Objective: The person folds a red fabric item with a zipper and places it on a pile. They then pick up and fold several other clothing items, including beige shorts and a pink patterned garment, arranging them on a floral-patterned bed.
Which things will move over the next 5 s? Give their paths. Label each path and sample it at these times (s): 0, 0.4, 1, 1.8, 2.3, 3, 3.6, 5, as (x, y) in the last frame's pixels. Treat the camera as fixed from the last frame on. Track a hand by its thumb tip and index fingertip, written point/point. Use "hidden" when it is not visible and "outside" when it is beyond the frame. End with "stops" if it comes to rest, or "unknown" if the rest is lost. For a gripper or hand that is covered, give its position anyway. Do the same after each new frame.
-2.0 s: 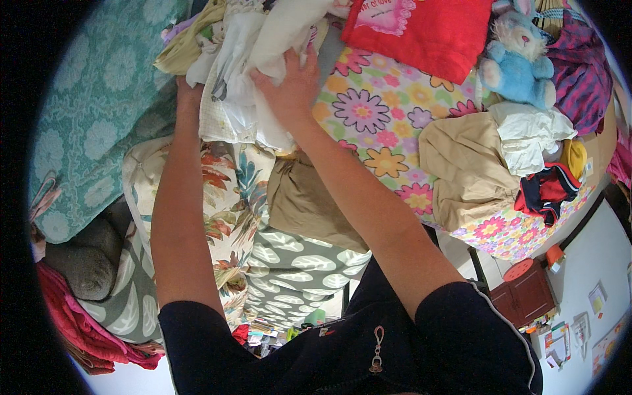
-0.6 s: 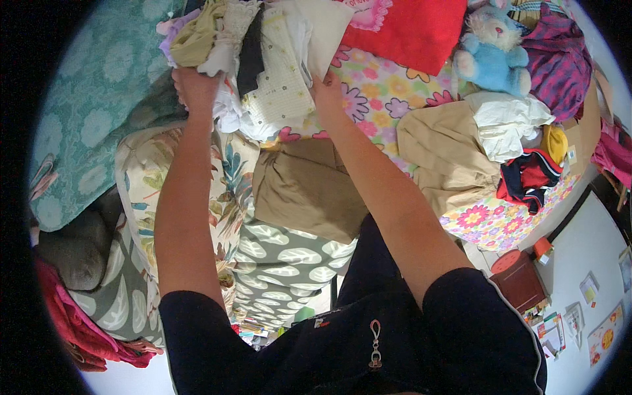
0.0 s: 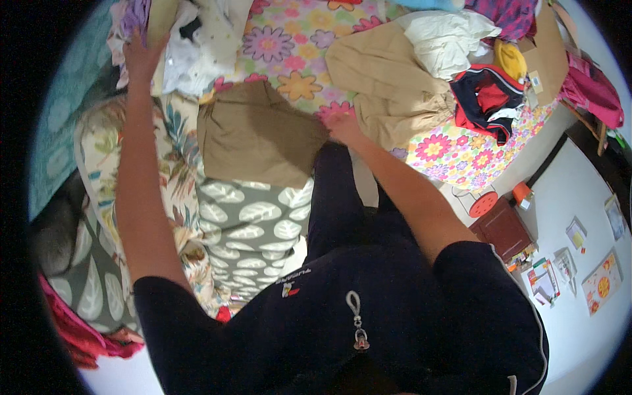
stack of folded light-colored clothes: (180, 41) (219, 144) stops
beige shorts: (387, 87) (390, 93) (391, 92) (448, 213) (435, 234) (410, 215) (373, 123) (338, 118)
left hand: (171, 38)/(139, 28) (337, 178)/(327, 166) (383, 154)/(375, 144) (404, 214)/(407, 203) (395, 247)/(390, 236) (378, 220)/(378, 204) (340, 179)/(331, 166) (348, 151)/(349, 142)
right hand: (327, 125)/(330, 123) (427, 120)/(437, 121) (426, 111)/(432, 98) (473, 214)/(476, 202) (458, 226)/(461, 215) (475, 197)/(481, 183) (428, 173)/(427, 162) (337, 96)/(343, 87)

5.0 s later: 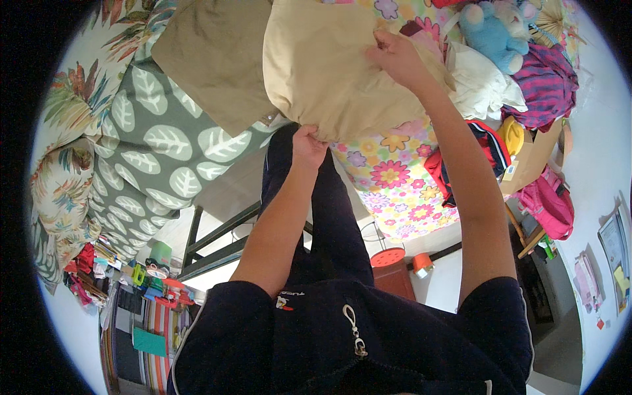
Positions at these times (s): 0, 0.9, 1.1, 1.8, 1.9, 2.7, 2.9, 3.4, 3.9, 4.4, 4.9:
beige shorts: (341, 74) (327, 63) (339, 52) (389, 98) (386, 136) (345, 59) (346, 60) (345, 60) (346, 58) (343, 57) (381, 67)
left hand: (313, 123)/(318, 115) (258, 99)/(248, 58) (242, 79)/(237, 49) (279, 14)/(299, 9) (300, 43)/(308, 41) (302, 66)/(304, 41) (306, 69)/(311, 40) (321, 74)/(326, 42) (316, 68)/(312, 43) (287, 48)/(272, 37) (354, 121)/(373, 98)
right hand: (365, 50)/(374, 49) (428, 73)/(423, 39) (446, 69)/(447, 49) (540, 98)/(515, 83) (506, 94)/(483, 89) (394, 93)/(399, 93) (402, 66)/(406, 70) (416, 53)/(418, 50) (430, 52)/(428, 45) (371, 46)/(368, 39) (414, 87)/(392, 73)

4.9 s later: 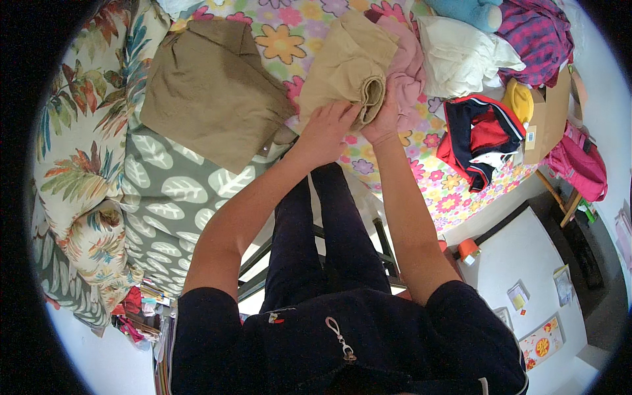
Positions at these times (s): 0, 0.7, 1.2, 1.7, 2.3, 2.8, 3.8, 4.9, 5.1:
beige shorts: (351, 71) (349, 73) (346, 80) (343, 87) (355, 94) hidden hidden hidden hidden
pink garment with maroon band: (407, 69) (407, 69) (407, 69) (407, 69) (407, 69) (383, 56) (386, 67) (383, 64) (381, 60)
left hand: (340, 133)/(351, 105) (329, 127)/(339, 105) (344, 89)/(347, 88) (326, 89)/(324, 85) (345, 96)/(332, 86) unknown
right hand: (392, 80)/(366, 72) (377, 71)/(404, 57) (364, 48)/(365, 26) (346, 121)/(340, 98) (391, 103)/(391, 100) (389, 122)/(387, 125) (313, 108)/(314, 105) (402, 78)/(418, 87) (396, 81)/(393, 76)

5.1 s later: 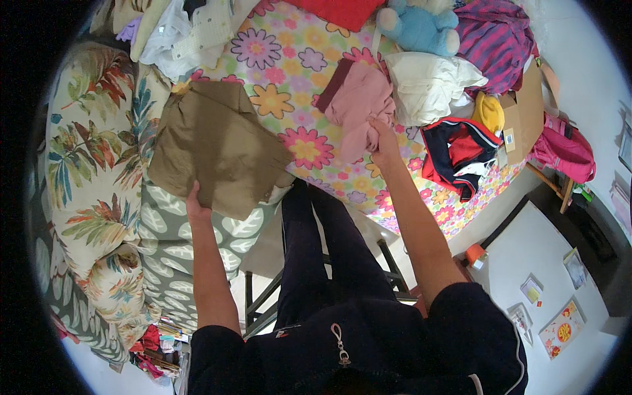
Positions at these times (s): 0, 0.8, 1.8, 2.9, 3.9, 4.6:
folded olive-brown trousers: (217, 148) (167, 184) outside outside stops
pink garment with maroon band: (357, 104) (334, 79) (425, 95) (368, 73) (295, 95) (295, 95)
cream-white garment with strap: (431, 87) (431, 87) (431, 87) (431, 87) (422, 86) (385, 102)
left hand: (196, 181)/(198, 175) (170, 251)/(148, 228) outside (269, 189)/(266, 177) (267, 119)/(257, 109) (370, 107)/(361, 84)
right hand: (373, 121)/(370, 115) (378, 102)/(377, 98) (400, 33)/(373, 28) (402, 109)/(417, 106) (436, 99)/(441, 86) (386, 124)/(391, 105)

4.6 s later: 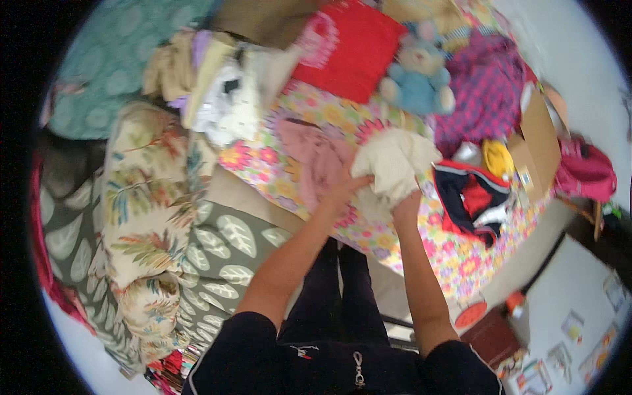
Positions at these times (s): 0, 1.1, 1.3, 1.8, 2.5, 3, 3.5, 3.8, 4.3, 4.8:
cream-white garment with strap: (393, 166) (215, 8) stops
yellow and white shirt with lettering: (494, 158) (494, 158) (494, 158) (485, 183) (412, 230) (401, 234) (398, 124) outside stops
navy, red and white jacket: (472, 200) (472, 200) (472, 200) (491, 218) (440, 248) (443, 242) (424, 240) stops
left hand: (374, 174)/(368, 153) (306, 224)/(307, 223) (302, 217)/(302, 214) (417, 214)/(408, 207) (393, 236)/(366, 225) (385, 246)/(374, 239) (337, 260)/(337, 259) (318, 268)/(320, 267) (327, 264)/(328, 263) (368, 260)/(366, 259)
right hand: (393, 186)/(397, 168) (381, 235)/(385, 228) (449, 201)/(463, 188) (465, 219)/(470, 211) (444, 243)/(447, 237) (409, 242)/(411, 212) (428, 127)/(416, 119) outside (440, 213)/(438, 212) (471, 181)/(488, 178)

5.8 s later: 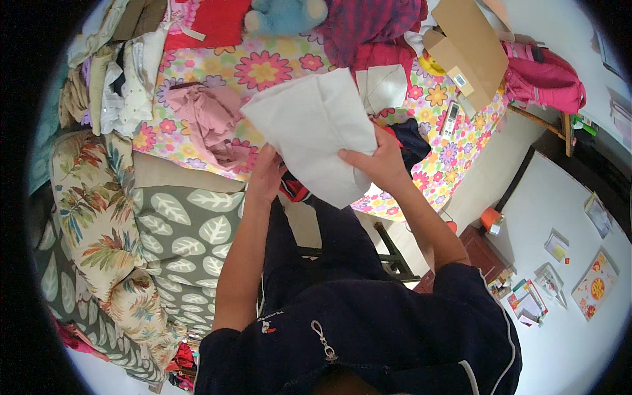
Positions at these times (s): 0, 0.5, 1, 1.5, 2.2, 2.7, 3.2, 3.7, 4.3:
square-folded white shirt: (316, 133) (327, 140) (347, 108) (365, 82) (351, 116) (130, 127) (76, 90) stops
left hand: (269, 147)/(281, 137) (303, 117)/(316, 110) (316, 90)/(324, 89) (311, 142)/(312, 145) (277, 126)/(296, 127) (107, 151)/(121, 125) (90, 157)/(99, 148) (75, 84)/(70, 76) (129, 153)/(131, 142)
right hand: (343, 154)/(346, 129) (359, 186)/(353, 174) (391, 135)/(395, 117) (391, 89)/(394, 77) (398, 118)/(388, 96) (103, 96)/(123, 79) (109, 41)/(115, 40) (304, 155)/(309, 151) (380, 16)/(405, 21)

